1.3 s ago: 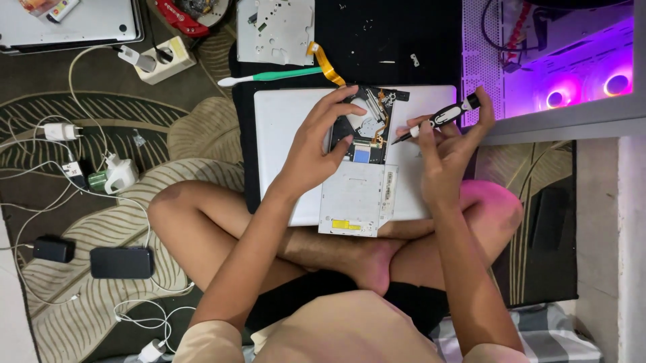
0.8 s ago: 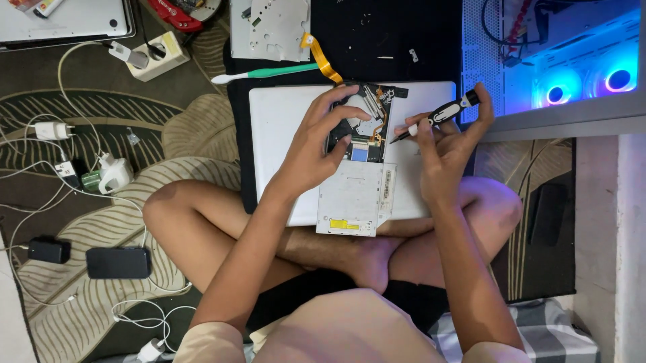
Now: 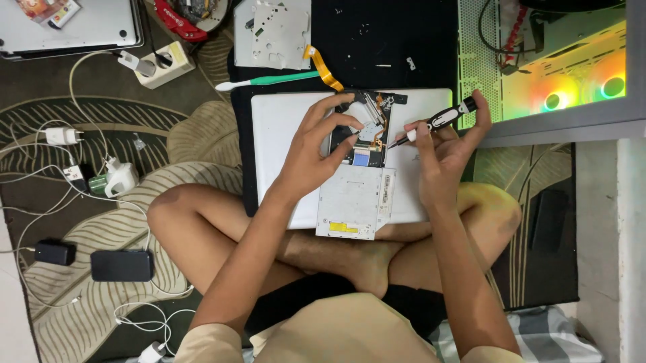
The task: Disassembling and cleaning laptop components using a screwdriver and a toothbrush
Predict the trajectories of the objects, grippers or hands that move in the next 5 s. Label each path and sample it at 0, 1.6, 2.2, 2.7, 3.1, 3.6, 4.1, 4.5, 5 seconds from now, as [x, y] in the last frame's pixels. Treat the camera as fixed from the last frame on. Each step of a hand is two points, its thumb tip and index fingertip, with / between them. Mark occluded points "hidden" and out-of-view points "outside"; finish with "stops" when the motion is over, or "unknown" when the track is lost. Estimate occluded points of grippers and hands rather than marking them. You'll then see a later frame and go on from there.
black and white screwdriver: [440, 119] [438, 113] [444, 113] [430, 109] [426, 12] [411, 30] stops
orange flat ribbon cable: [322, 68] [322, 68] [322, 68] [331, 52] [330, 61] [332, 87] [357, 102] [361, 111] [357, 118]
right hand: [426, 125]/[481, 94] [427, 115]/[483, 81] [428, 119]/[470, 94] [430, 105]/[436, 88] [419, 24]/[430, 24] [395, 33]/[401, 59] [376, 119]/[372, 116] [376, 130]/[374, 124] [375, 138]/[374, 134]

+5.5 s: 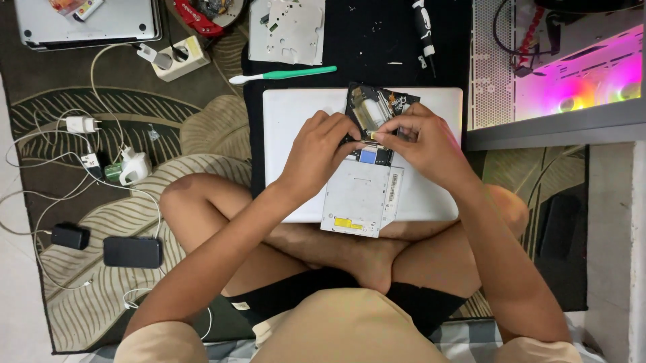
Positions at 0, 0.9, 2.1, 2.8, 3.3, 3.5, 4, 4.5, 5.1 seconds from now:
orange flat ribbon cable: [363, 115] [363, 117] [364, 116] [362, 115] [358, 95] [367, 94] [358, 103] [356, 103] [355, 98]
left hand: [360, 145]/[357, 139] [356, 146]/[352, 141] [355, 144]/[353, 142] [357, 144]/[361, 139] [356, 145]/[361, 140] [357, 148]/[362, 140] [361, 146]/[351, 113] stops
right hand: [382, 142]/[383, 134] [380, 143]/[380, 137] [383, 145]/[383, 141] [380, 135]/[375, 122] [374, 132]/[368, 125] [386, 97]/[381, 88] [371, 110]/[367, 97] [374, 119]/[364, 96] [371, 107]/[371, 97]

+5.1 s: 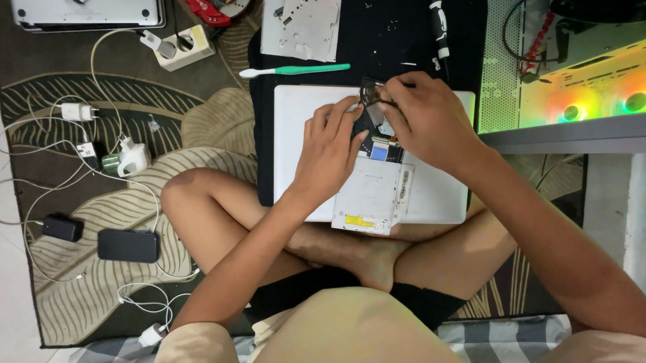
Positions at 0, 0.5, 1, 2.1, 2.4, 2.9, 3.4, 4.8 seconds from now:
orange flat ribbon cable: [370, 95] [381, 106] [380, 109] [377, 112] [377, 112] [379, 111] stops
left hand: [365, 132]/[361, 108] [367, 131]/[363, 111] [367, 131]/[364, 110] [365, 131]/[364, 111] [368, 131]/[365, 109] [380, 139]/[363, 110] [378, 135]/[364, 106] [376, 138]/[371, 88]
right hand: [385, 105]/[386, 94] [398, 123]/[399, 119] [397, 133]/[396, 130] [393, 139]/[390, 137] [393, 139]/[390, 138] [392, 134]/[390, 137] [392, 130]/[392, 137] [393, 127]/[392, 130]

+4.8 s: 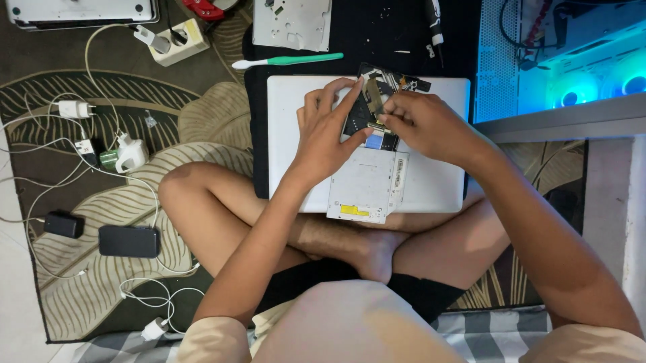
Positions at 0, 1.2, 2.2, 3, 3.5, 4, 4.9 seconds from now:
left hand: [371, 130]/[365, 79] [370, 126]/[364, 80] [375, 118]/[359, 78] [376, 122]/[348, 68] [376, 122]/[368, 82] [366, 113]/[366, 81] [358, 117]/[369, 77]
right hand: [387, 118]/[387, 121] [387, 121]/[385, 121] [406, 105]/[383, 90] [415, 97]/[387, 80] [417, 101]/[390, 79] [436, 134]/[427, 118] [393, 162]/[398, 127]

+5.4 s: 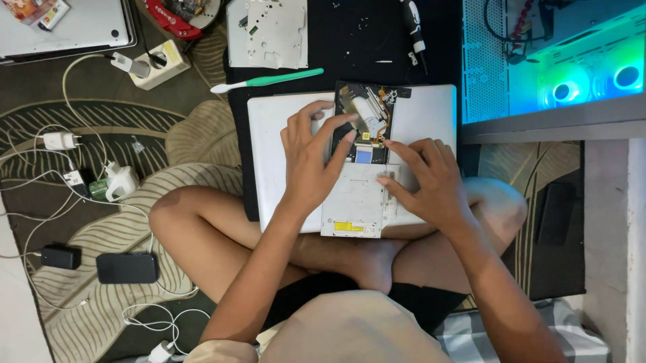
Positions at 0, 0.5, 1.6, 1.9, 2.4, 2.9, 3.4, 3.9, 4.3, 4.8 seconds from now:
green and white toothbrush: [268, 80] [268, 80] [268, 80] [268, 80] [268, 80] [268, 80] [287, 69] [294, 39] [353, 227] [359, 247]
perforated silver metal plate: [268, 32] [268, 32] [268, 32] [268, 32] [273, 18] [288, 53] [252, 107] [237, 126] [330, 199] [351, 229]
left hand: [354, 134]/[358, 116] [352, 130]/[355, 121] [345, 133]/[355, 123] [348, 131]/[352, 124] [352, 129]/[353, 118] [295, 110]/[276, 88] [242, 129]/[256, 106] [234, 136]/[197, 104] [253, 194]/[332, 140] [301, 209]/[362, 169]
right hand: [381, 177]/[385, 140] [380, 173]/[387, 136] [380, 186]/[385, 144] [398, 127]/[395, 108] [283, 40]/outside [313, 41]/[324, 28] [295, 71]/[287, 61] [332, 60]/[330, 49] [381, 249]/[375, 222] [390, 264]/[386, 262]

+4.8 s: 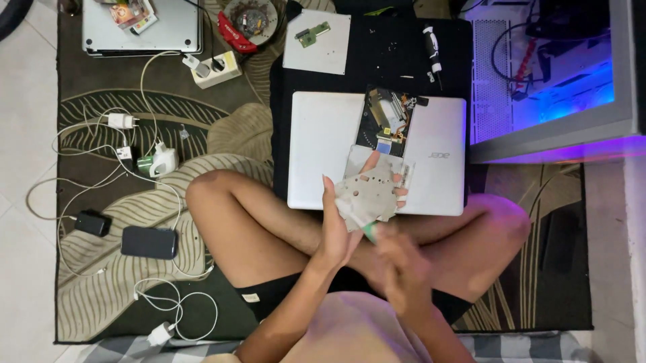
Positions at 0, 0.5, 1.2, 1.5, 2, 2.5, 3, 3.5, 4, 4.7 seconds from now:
green and white toothbrush: [369, 231] [386, 214] [398, 212] [376, 222] [400, 193] [381, 201] [421, 205] [481, 192] [472, 199] [461, 202]
perforated silver metal plate: [366, 198] [361, 190] [344, 179] [350, 183] [357, 185] [369, 187] [356, 184] [435, 175] [394, 172] [390, 192]
left hand: [327, 175]/[379, 152] [318, 169]/[367, 144] [298, 164]/[347, 138] [305, 165]/[356, 138] [303, 163]/[357, 142] [309, 173]/[385, 151] [307, 158]/[363, 146] [391, 212]/[387, 183] [372, 196]/[359, 196] [368, 212]/[348, 220]
right hand: [396, 252]/[392, 248] [395, 236]/[390, 222] [401, 249]/[396, 228] [401, 250]/[395, 235] [402, 217]/[402, 198] [390, 226]/[386, 203] [407, 221]/[405, 206] [449, 195]/[446, 205] [450, 206]/[430, 198] [427, 211]/[424, 205]

